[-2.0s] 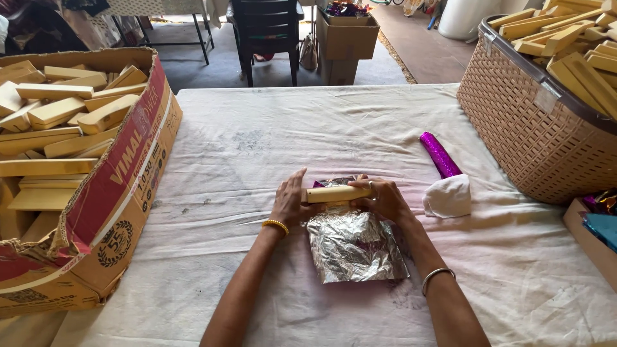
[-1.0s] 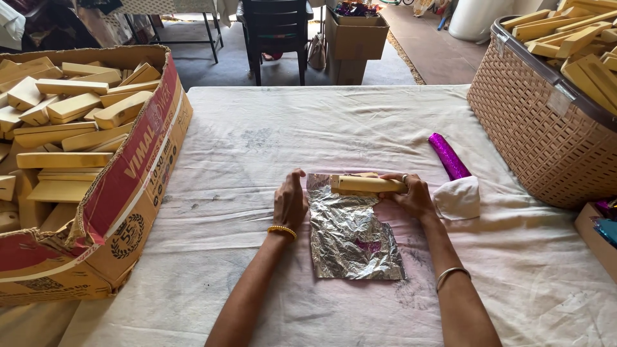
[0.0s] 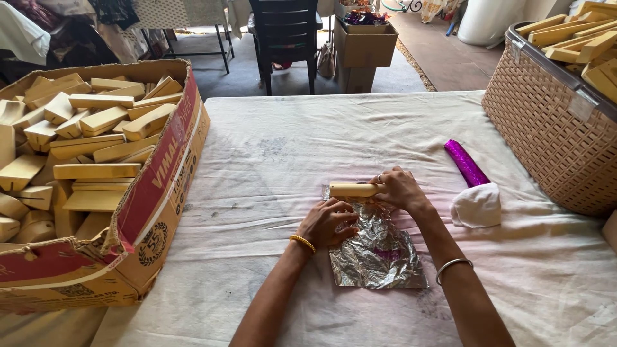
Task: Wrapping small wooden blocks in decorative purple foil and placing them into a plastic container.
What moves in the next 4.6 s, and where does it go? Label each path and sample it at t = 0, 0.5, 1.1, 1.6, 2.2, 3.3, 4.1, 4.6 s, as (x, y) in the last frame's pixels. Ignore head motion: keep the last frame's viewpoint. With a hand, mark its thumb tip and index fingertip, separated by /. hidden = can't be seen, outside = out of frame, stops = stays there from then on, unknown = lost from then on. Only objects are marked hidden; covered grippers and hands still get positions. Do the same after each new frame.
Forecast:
left hand: (359, 231)/(357, 218) (361, 229)/(356, 218) (360, 229)/(358, 217) (337, 189)/(317, 181) (339, 200)/(325, 184) (338, 198)/(334, 185) stops
right hand: (377, 199)/(371, 184) (371, 200)/(374, 185) (371, 197)/(369, 182) (371, 198)/(370, 182) (369, 194)/(366, 176) (373, 201)/(368, 178) (388, 191)/(392, 181) (372, 190)/(378, 166)

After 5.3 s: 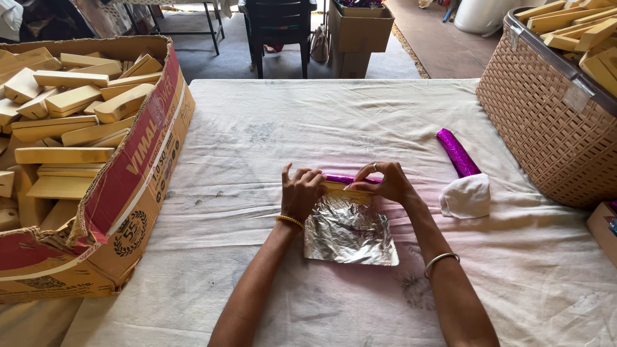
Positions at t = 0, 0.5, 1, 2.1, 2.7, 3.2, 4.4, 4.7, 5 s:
purple and silver foil wrapper: (348, 222) (351, 222) (355, 214) (356, 210) (356, 205) (354, 200) (352, 196) stops
left hand: (327, 187)/(325, 177) (328, 190)/(324, 177) (324, 201)/(302, 160) (333, 194)/(330, 179) (337, 196)/(333, 179) (336, 198)/(331, 180) (331, 216)/(316, 163) (331, 218)/(320, 167) (331, 213)/(322, 168)
right hand: (355, 185)/(355, 176) (348, 186)/(347, 175) (351, 192)/(344, 175) (350, 190)/(346, 174) (354, 184)/(349, 171) (356, 197)/(354, 178) (366, 197)/(363, 182) stops

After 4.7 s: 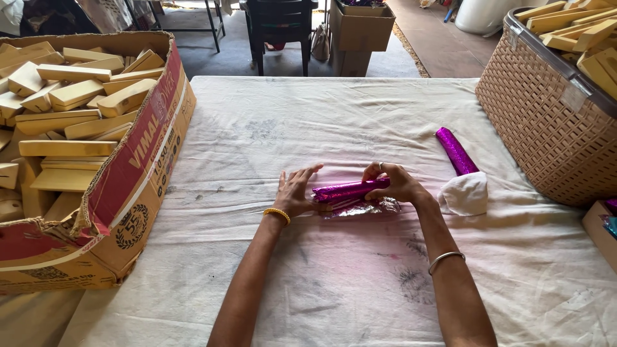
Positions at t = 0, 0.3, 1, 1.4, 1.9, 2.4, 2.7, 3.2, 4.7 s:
purple and silver foil wrapper: (351, 193) (351, 192) (352, 192) (350, 194) (352, 195) (416, 154) (435, 150) stops
left hand: (331, 215)/(321, 164) (331, 210)/(322, 165) (333, 200)/(334, 182) (335, 202)/(335, 184) (338, 202)/(337, 187) (341, 216)/(326, 169) (339, 217)/(329, 182) (339, 213)/(328, 182) (346, 212)/(338, 195)
right hand: (366, 198)/(364, 180) (367, 196)/(363, 178) (359, 192)/(363, 177) (357, 200)/(359, 184) (368, 204)/(364, 186) (418, 169)/(430, 160) (437, 166)/(450, 159) (395, 188)/(392, 181) outside

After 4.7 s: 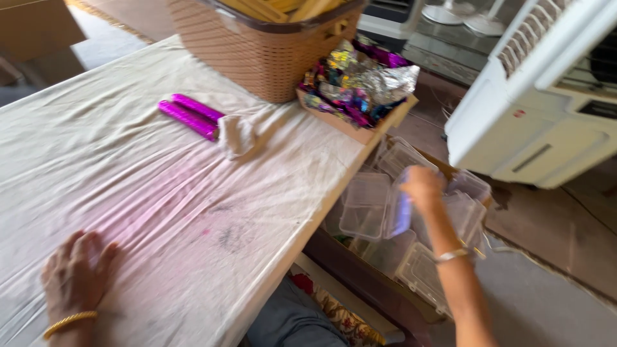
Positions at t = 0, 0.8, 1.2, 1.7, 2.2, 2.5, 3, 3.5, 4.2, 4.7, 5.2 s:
purple and silver foil wrapper: (188, 120) (188, 120) (188, 120) (188, 120) (188, 120) (184, 126) (164, 117) (102, 211) (86, 219) (80, 221) (78, 220)
clear plastic container with hinged lid: (403, 204) outside (28, 219) (67, 227) (57, 230) (59, 229) (59, 229) (59, 229) (64, 225) (67, 225) (68, 222)
left hand: (115, 246)/(91, 238) (7, 291)/outside (24, 274)/outside (27, 272)/outside (16, 261)/outside (17, 262)/(7, 263) (30, 259)/(9, 265) (29, 262)/(17, 253) (33, 261)/(21, 249) (37, 261)/(25, 246) (36, 262)/(24, 252)
right hand: (402, 188)/(410, 191) outside (56, 214)/(46, 180) (89, 176)/(90, 164) (188, 121)/(202, 123) (186, 137)/(202, 131) (171, 129)/(180, 117) (111, 206)/(116, 190) (116, 216)/(106, 200) (116, 211)/(103, 196) (164, 110)/(166, 104)

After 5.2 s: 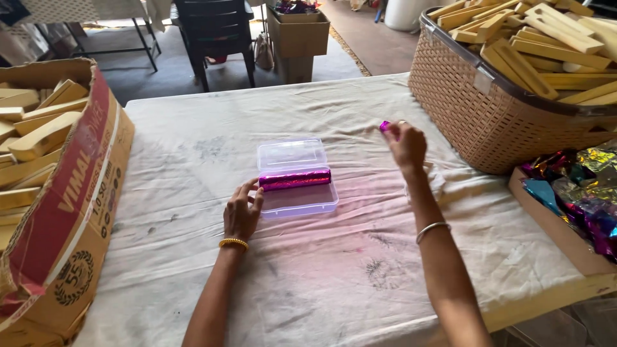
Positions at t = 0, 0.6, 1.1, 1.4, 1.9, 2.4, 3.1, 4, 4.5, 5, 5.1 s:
purple foil-wrapped block: (388, 130) (395, 145) (357, 120) (299, 172) (289, 194) (286, 195) (288, 197) (286, 196) (288, 193) (282, 184) (281, 184)
small white cloth: (432, 181) (432, 181) (435, 181) (465, 192) stops
left hand: (261, 189)/(257, 179) (262, 191)/(257, 180) (265, 188)/(259, 178) (253, 180)/(250, 173) (263, 181)/(259, 175) (263, 181)/(254, 171) (305, 207)/(297, 188) (305, 203)/(296, 186) (294, 195)/(296, 187) (295, 196)/(294, 174) (298, 196)/(295, 174)
right hand: (385, 132)/(388, 128) (397, 157)/(410, 151) (365, 137)/(376, 123) (328, 179)/(327, 160) (315, 200)/(310, 180) (313, 200)/(307, 182) (332, 189)/(333, 182) (333, 200)/(330, 191) (326, 195)/(330, 191) (318, 178)/(322, 172) (320, 178)/(322, 167)

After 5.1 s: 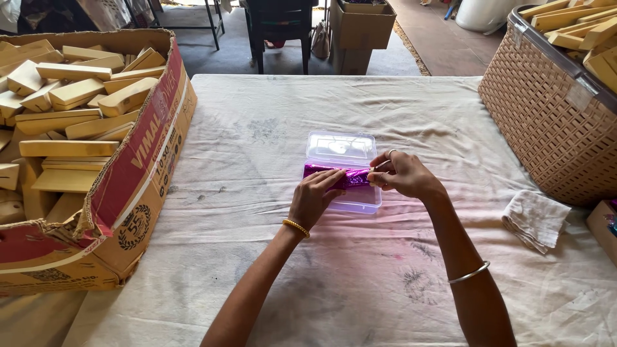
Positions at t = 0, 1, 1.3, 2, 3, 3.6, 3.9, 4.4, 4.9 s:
purple foil-wrapped block: (346, 178) (357, 174) (358, 175) (354, 195) (342, 204) (342, 191) (344, 180) (344, 187) (342, 188)
left hand: (344, 193)/(345, 170) (364, 191)/(361, 162) (363, 187)/(356, 161) (355, 178)/(362, 178) (344, 176)/(356, 187) (318, 157)/(353, 183) (328, 181)/(326, 157) (330, 185)/(331, 173) (329, 193)/(329, 179)
right hand: (370, 178)/(373, 167) (385, 170)/(381, 153) (376, 180)/(377, 144) (365, 201)/(363, 154) (358, 200)/(344, 176) (364, 189)/(357, 174) (365, 178)/(362, 169) (358, 181)/(360, 178) (358, 190)/(356, 182)

